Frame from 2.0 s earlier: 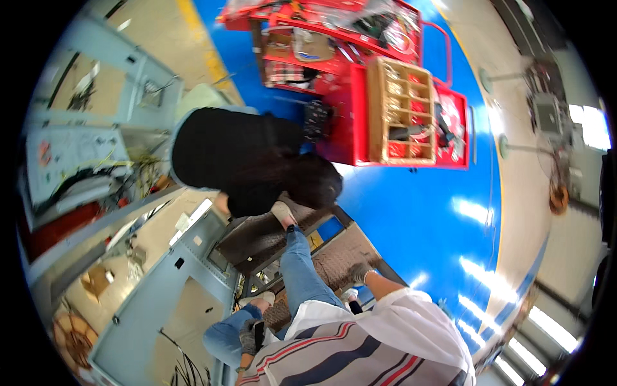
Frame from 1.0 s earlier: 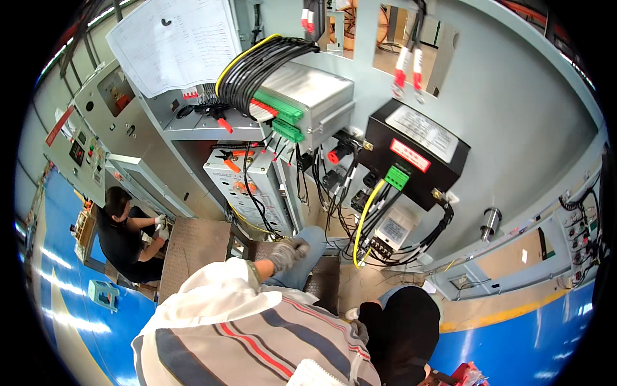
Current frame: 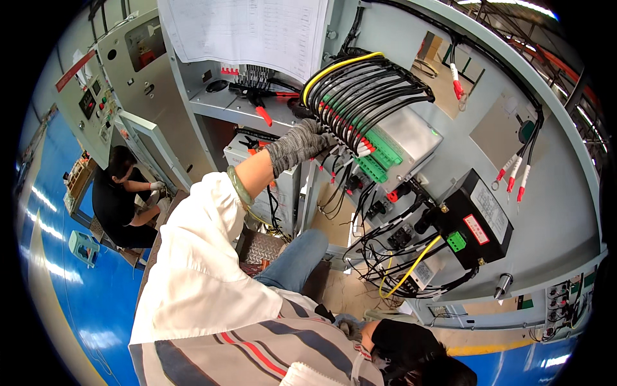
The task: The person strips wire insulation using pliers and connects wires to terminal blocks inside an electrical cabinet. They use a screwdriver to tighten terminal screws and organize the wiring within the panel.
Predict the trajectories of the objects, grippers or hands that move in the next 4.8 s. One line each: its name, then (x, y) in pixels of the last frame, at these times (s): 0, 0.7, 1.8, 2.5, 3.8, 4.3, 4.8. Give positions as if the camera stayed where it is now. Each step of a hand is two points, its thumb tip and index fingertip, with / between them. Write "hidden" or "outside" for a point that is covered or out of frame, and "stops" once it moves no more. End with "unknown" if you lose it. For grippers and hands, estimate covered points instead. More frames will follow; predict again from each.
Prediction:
left hand: (338, 140)/(338, 139) (299, 141)/(305, 135) (265, 323)/(261, 322) (271, 321)/(263, 319) outside/(331, 380) (328, 385)/(326, 379) (302, 349)/(300, 342)
right hand: (340, 319)/(339, 316) (330, 335)/(332, 331) (273, 384)/(271, 381) outside outside outside (281, 384)/outside

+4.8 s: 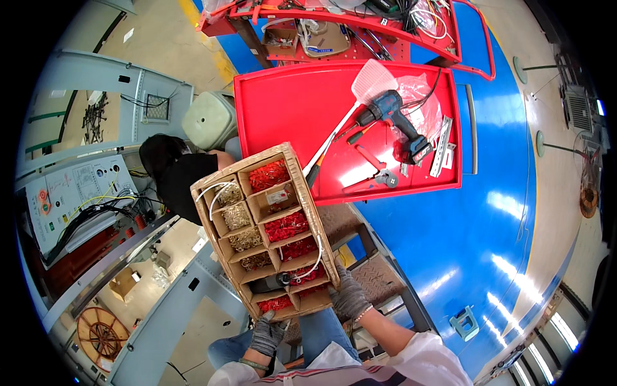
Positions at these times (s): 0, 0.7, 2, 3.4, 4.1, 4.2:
cardboard compartment box of terminals: (265, 232) (260, 182) (310, 146) stops
green and orange screwdriver: (318, 165) (318, 165) (308, 268) outside hidden hidden
left hand: (271, 311)/(270, 306) (246, 272)/(246, 267) (257, 291)/(263, 287) outside outside outside
right hand: (332, 287)/(338, 261) (326, 187)/(326, 178) (317, 281)/(324, 262) outside unknown

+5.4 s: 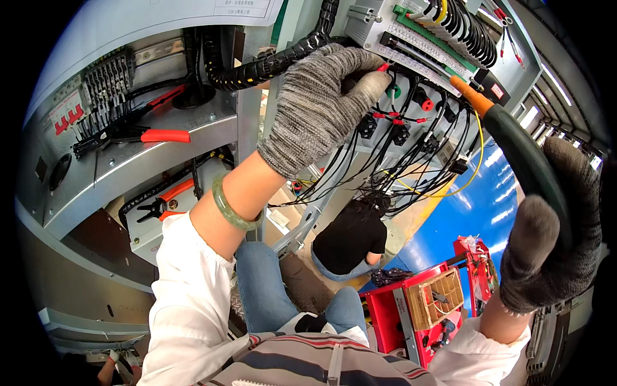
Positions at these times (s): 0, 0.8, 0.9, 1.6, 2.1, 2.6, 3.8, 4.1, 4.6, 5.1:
green and orange screwdriver: (482, 104) (485, 92) (487, 91) (487, 96) (489, 97) (489, 101) hidden hidden hidden hidden
black wire with red terminal and white label: (383, 69) (382, 58) (383, 58) (381, 54) (378, 54) (381, 51) hidden hidden hidden hidden
left hand: (381, 84)/(376, 65) (395, 70)/(376, 60) (389, 69)/(377, 60) (394, 65)/(374, 60) (390, 67)/(372, 63) (392, 63)/(368, 52) (288, 21)/(371, 22) (358, 71)/(352, 19) (369, 76)/(366, 24) (365, 81)/(362, 28)
right hand: (530, 193)/(557, 149) (520, 179)/(550, 134) (521, 177)/(548, 134) (533, 178)/(557, 133) (537, 175)/(557, 135) (538, 181)/(549, 141) (408, 177)/(465, 80) (393, 181)/(441, 94) (410, 180)/(455, 106) (395, 175)/(427, 102)

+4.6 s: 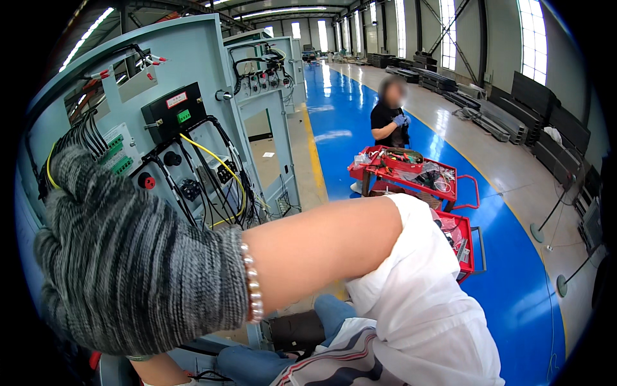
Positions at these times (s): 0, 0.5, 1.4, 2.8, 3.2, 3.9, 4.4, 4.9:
green and orange screwdriver: hidden hidden (133, 219) (205, 230) (185, 210) (128, 221) (140, 222) (211, 378)
left hand: (93, 244)/(73, 209) (100, 241)/(76, 210) (107, 231)/(80, 210) (120, 260)/(107, 249) (125, 249)/(113, 235) (128, 242)/(114, 232) (139, 255)/(106, 243) (248, 375)/(229, 365)
right hand: (113, 306)/(73, 279) (111, 309)/(74, 286) (201, 284)/(165, 198) (215, 224)/(213, 192) (173, 224)/(167, 213) (122, 233)/(121, 222) (131, 235)/(121, 222) outside

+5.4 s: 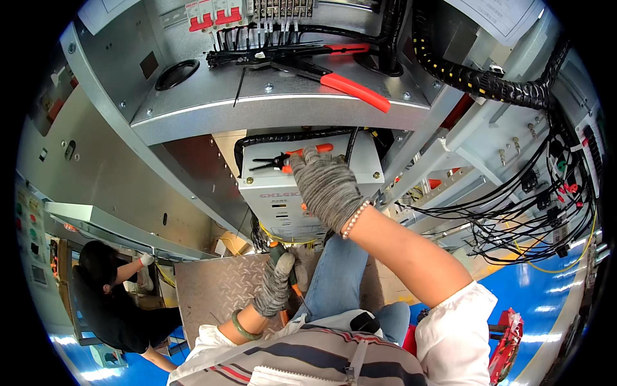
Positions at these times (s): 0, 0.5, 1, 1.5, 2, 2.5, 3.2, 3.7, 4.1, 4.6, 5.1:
green and orange screwdriver: (287, 272) (297, 264) (422, 243) (521, 178) hidden hidden hidden hidden hidden hidden hidden
orange-handled wire stripper pliers: (287, 163) (359, 241) (508, 281) (536, 220) (540, 203) (544, 201) (547, 199) (544, 201) (547, 225) (539, 235) (535, 217)
black wire with red terminal and white label: hidden hidden (560, 182) (560, 182) (555, 174) (556, 171) (559, 165) (559, 166) (553, 171) (541, 179) (542, 173)
left hand: (291, 258)/(307, 247) (326, 263)/(321, 255) (438, 270)/(443, 254) (542, 184)/(550, 162) (549, 177)/(550, 163) (548, 174)/(553, 162) (552, 173)/(552, 157) (553, 175)/(551, 157) (544, 177)/(546, 163) (537, 188)/(546, 170) (537, 178)/(544, 167)
right hand: (306, 179)/(301, 159) (370, 264)/(366, 232) (458, 293)/(466, 267) (520, 230)/(544, 210) (523, 215)/(549, 196) (533, 209)/(553, 191) (533, 213)/(555, 190) (532, 214)/(544, 197) (531, 237)/(555, 211) (523, 247)/(545, 223) (520, 234)/(544, 209)

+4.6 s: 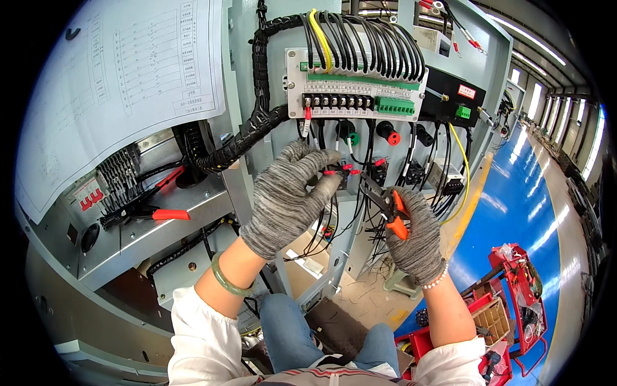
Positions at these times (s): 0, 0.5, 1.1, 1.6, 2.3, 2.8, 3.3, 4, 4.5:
orange-handled wire stripper pliers: (389, 207) (372, 198) (369, 190) (365, 187) (368, 187) (371, 182) (370, 185) (368, 190) (332, 275)
black wire with red terminal and white label: (329, 173) (322, 169) (319, 169) (315, 166) (319, 161) (317, 160) (317, 158) (318, 161) hidden
black wire with red terminal and white label: (347, 167) (336, 164) (333, 164) (330, 161) (332, 152) (330, 154) (332, 152) (333, 153) hidden
left hand: (336, 181)/(336, 160) (326, 175)/(328, 160) (323, 177)/(323, 161) (323, 174)/(320, 161) (325, 165)/(322, 154) (324, 165)/(320, 153) (326, 163)/(323, 149) (326, 164)/(326, 153) (254, 278)/(248, 265)
right hand: (390, 226)/(395, 191) (377, 219)/(385, 181) (374, 208)/(380, 173) (374, 206)/(377, 169) (370, 208)/(368, 185) (378, 200)/(381, 168) (374, 203)/(379, 173) (373, 206)/(375, 178) (332, 289)/(323, 255)

